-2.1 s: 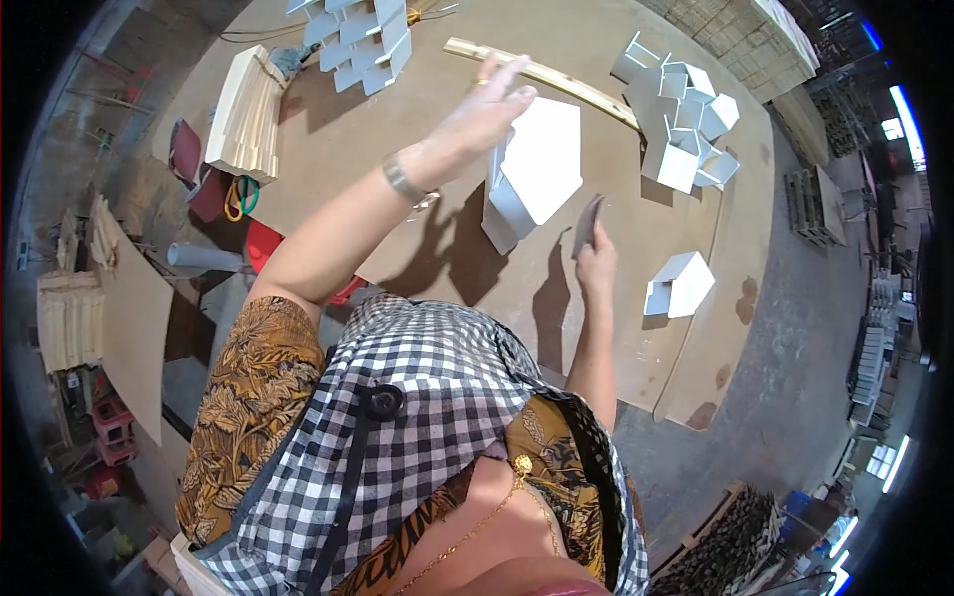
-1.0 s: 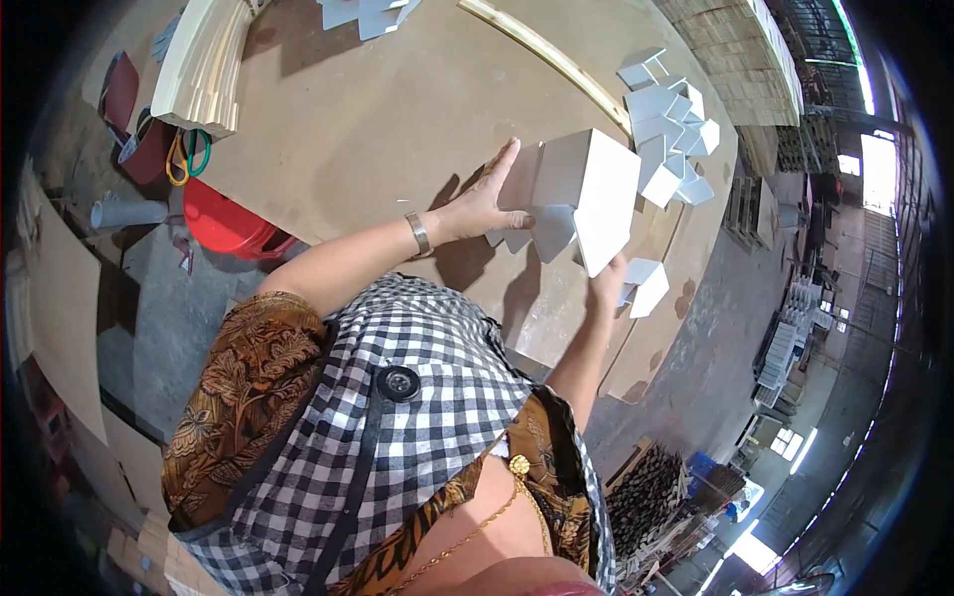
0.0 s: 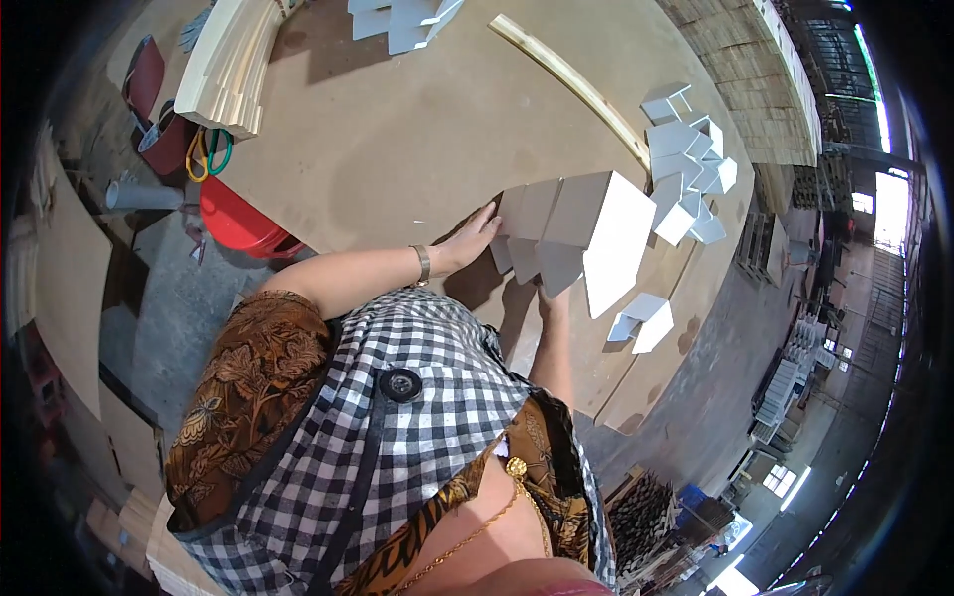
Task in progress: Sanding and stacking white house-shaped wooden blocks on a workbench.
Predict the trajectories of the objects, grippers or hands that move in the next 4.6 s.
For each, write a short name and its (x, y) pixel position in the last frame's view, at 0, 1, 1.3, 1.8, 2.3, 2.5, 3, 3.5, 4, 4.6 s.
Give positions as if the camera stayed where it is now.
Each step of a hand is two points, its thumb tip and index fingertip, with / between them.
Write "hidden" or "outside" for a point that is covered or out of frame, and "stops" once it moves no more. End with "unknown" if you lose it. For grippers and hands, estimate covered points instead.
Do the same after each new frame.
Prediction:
sandpaper sheet with blue print: hidden (467, 105) (459, 95) (477, 91) (527, 242) (536, 267) (600, 356) (648, 326) (594, 292) (590, 304)
stack of white house-shaped blocks: (575, 235) (497, 23) (495, 15) (485, 12) stops
white house-shaped block: (642, 322) (642, 322) (642, 322) (642, 322) (642, 322) (642, 322) (642, 322) (655, 322) (625, 291) (625, 300)
left hand: (502, 223)/(500, 206) (451, 38)/(466, 51) (431, 63)/(438, 57) (423, 101)/(426, 99) (409, 175)/(414, 173) (463, 217)/(468, 217) (564, 298)/(567, 287) (623, 320)/(621, 320) (570, 297)/(574, 296) (575, 301)/(579, 300)
right hand: (545, 257)/(545, 248) (476, 94)/(474, 78) (467, 85)/(472, 67) (474, 100)/(476, 84) (522, 253)/(529, 235) (530, 278)/(537, 260) (589, 367)/(601, 356) (630, 344)/(648, 329) (582, 308)/(590, 286) (575, 332)/(582, 304)

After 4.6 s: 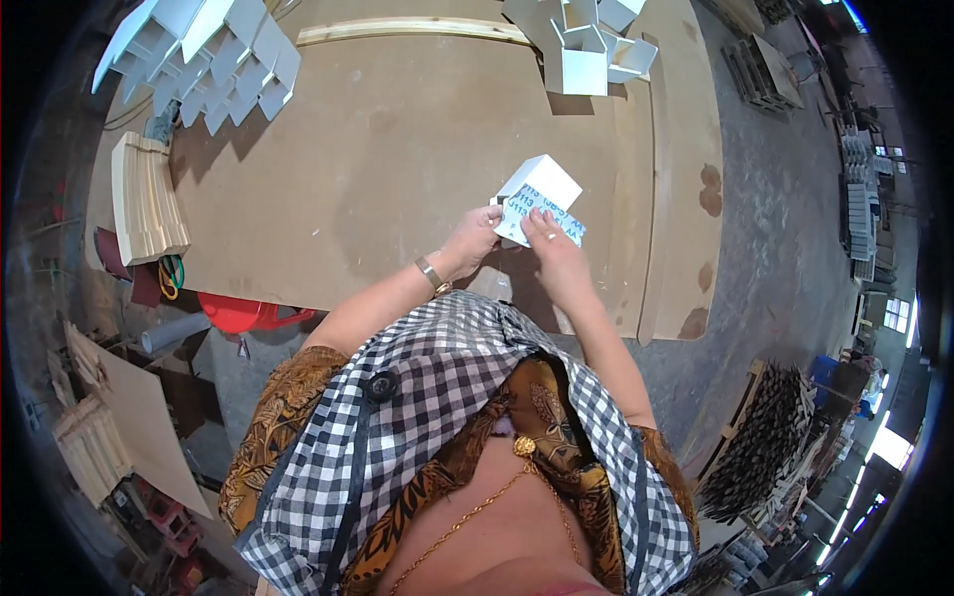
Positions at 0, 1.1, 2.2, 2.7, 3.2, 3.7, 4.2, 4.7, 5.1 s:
sandpaper sheet with blue print: (541, 218) (622, 160) (530, 207) (587, 174) (570, 189) (590, 195) (641, 239) (539, 182) (547, 161)
white house-shaped block: (538, 191) (546, 181) (550, 192) (592, 220) (582, 197) (584, 198) (543, 157) (492, 201) (504, 186)
left hand: (514, 224)/(524, 220) (534, 160)/(558, 162) (496, 145)/(530, 164) (543, 151)/(581, 177) (549, 138)/(583, 165) (554, 151)/(591, 169) (542, 128)/(563, 130) (528, 220)/(528, 195) (527, 223)/(527, 213)
right hand: (542, 259)/(528, 223) (614, 207)/(616, 161) (512, 234)/(511, 199) (565, 197)/(584, 162) (547, 203)/(572, 163) (585, 207)/(608, 168) (626, 270)/(645, 227) (532, 202)/(528, 164) (558, 178)/(555, 140)

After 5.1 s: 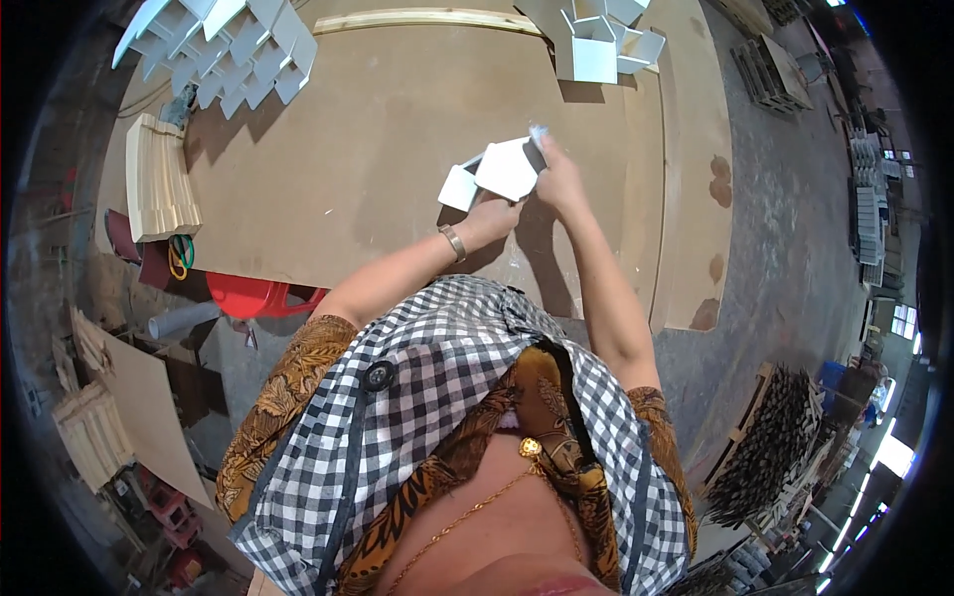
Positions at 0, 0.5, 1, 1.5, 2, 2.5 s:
sandpaper sheet with blue print: (537, 148) (582, 137) (557, 173) (530, 188) (547, 136) (558, 129)
white house-shaped block: (495, 173) (510, 181) (498, 197) (501, 191) (515, 183) (500, 146)
left hand: (519, 212)/(519, 203) (520, 226)/(525, 212) (480, 244)/(494, 229) (464, 158)/(526, 171) (467, 139)/(535, 156) (438, 107)/(514, 118)
right hand: (548, 164)/(544, 127) (580, 152)/(570, 128) (550, 196)/(538, 174) (513, 203)/(520, 169) (540, 175)/(531, 140) (549, 165)/(540, 117)

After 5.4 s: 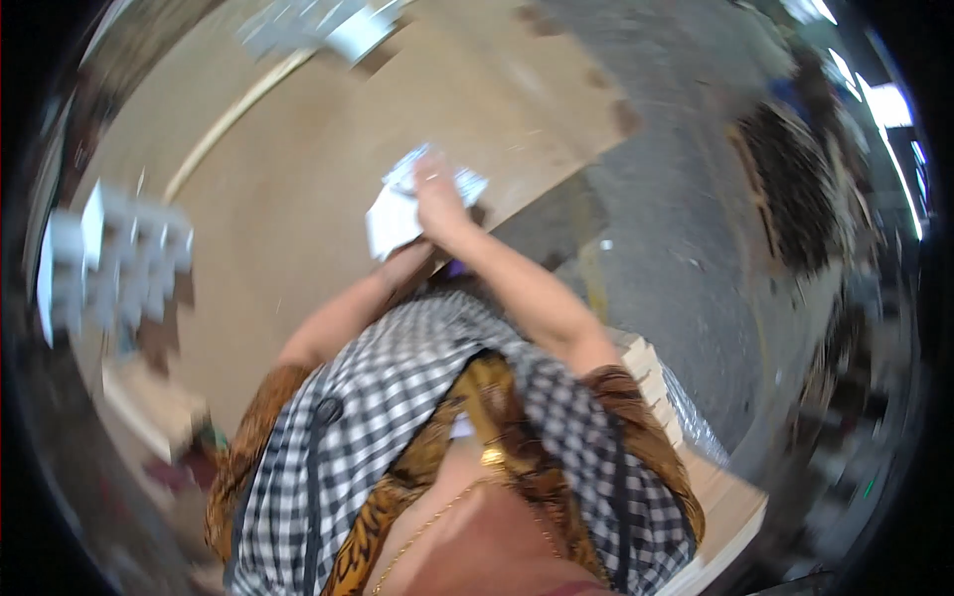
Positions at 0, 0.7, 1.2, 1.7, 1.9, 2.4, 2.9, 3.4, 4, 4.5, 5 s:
sandpaper sheet with blue print: (434, 177) (383, 240) (394, 249) (493, 181) (472, 202) (488, 212) stops
white house-shaped block: (400, 221) (424, 201) (431, 203) (265, 191) (207, 200) (141, 172) (63, 227) (78, 217) (78, 210) stops
left hand: (425, 265)/(423, 250) (442, 238)/(449, 225) (460, 241)/(462, 228) (303, 190)/(308, 188) (237, 184)/(245, 191) (171, 147)/(178, 145) (78, 195)/(96, 194) (99, 194)/(110, 196) stops
right hand: (413, 189)/(411, 167) (384, 268)/(367, 230) (399, 267)/(378, 240) (495, 205)/(490, 179) (480, 222)/(465, 194) (488, 233)/(474, 205) stops

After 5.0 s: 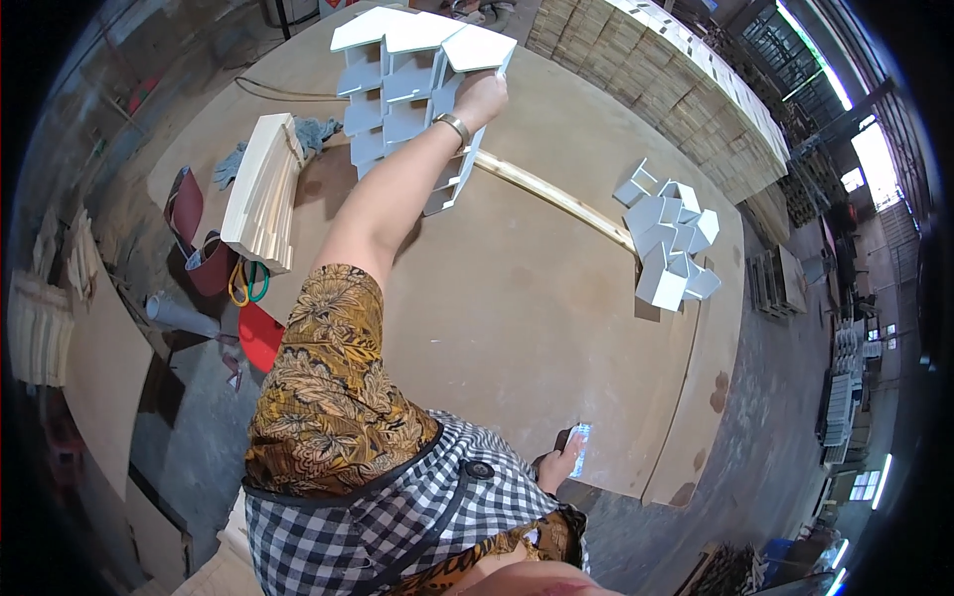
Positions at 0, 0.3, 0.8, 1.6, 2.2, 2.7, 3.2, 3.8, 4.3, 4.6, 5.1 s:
stack of white house-shaped blocks: (456, 161) (456, 161) (456, 161) (456, 161) (456, 161) (456, 161) (456, 161) (461, 139) (470, 141) (470, 141) (476, 151)
white house-shaped block: (479, 55) (476, 54) (482, 56) (482, 56) (482, 56) (482, 56) (482, 56) (487, 64) (496, 70) (500, 73) (513, 78)
left hand: (501, 83)/(496, 95) (505, 91)/(494, 100) (433, 126)/(432, 129) (442, 113)/(452, 121) (429, 232)/(435, 236) (422, 217)/(427, 218) (420, 187)/(430, 195) (440, 169)/(438, 169) (445, 171)/(449, 172) (451, 180)/(456, 177) (462, 190)/(463, 192)

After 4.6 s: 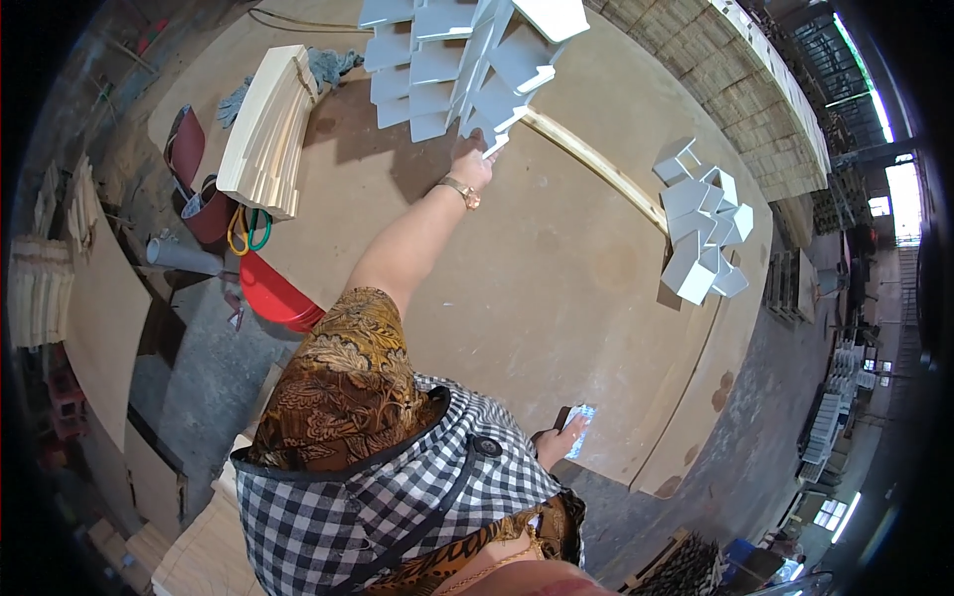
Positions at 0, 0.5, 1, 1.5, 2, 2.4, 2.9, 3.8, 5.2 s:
sandpaper sheet with blue print: (575, 429) (575, 427) (555, 369) (549, 368) (559, 374) stops
stack of white house-shaped blocks: (502, 89) (508, 99) (498, 84) (496, 94) (496, 94) (523, 100) (529, 109) (586, 199) (610, 223)
white house-shaped block: (543, 21) (557, 29) (533, 16) (532, 13) (532, 13) (567, 38) (578, 46) (669, 166) (701, 209)
stack of white house-shaped blocks: (438, 60) (438, 60) (438, 60) (438, 60) (438, 60) (447, 40) (462, 46) (481, 62) (516, 69)
left hand: (477, 127)/(481, 124) (487, 138)/(487, 140) (485, 135)/(479, 135) (410, 179)/(411, 176) (391, 132)/(397, 130) (408, 105)/(419, 107) (429, 107)/(439, 107) (457, 136)/(459, 129) (435, 136)/(437, 128)
right hand: (559, 434)/(580, 416) (560, 432)/(579, 413) (547, 387)/(555, 360) (542, 355)/(552, 338) (489, 195)/(485, 190) (506, 159)/(503, 156) (501, 153)/(502, 151) (548, 231)/(548, 220) (530, 283)/(530, 278)

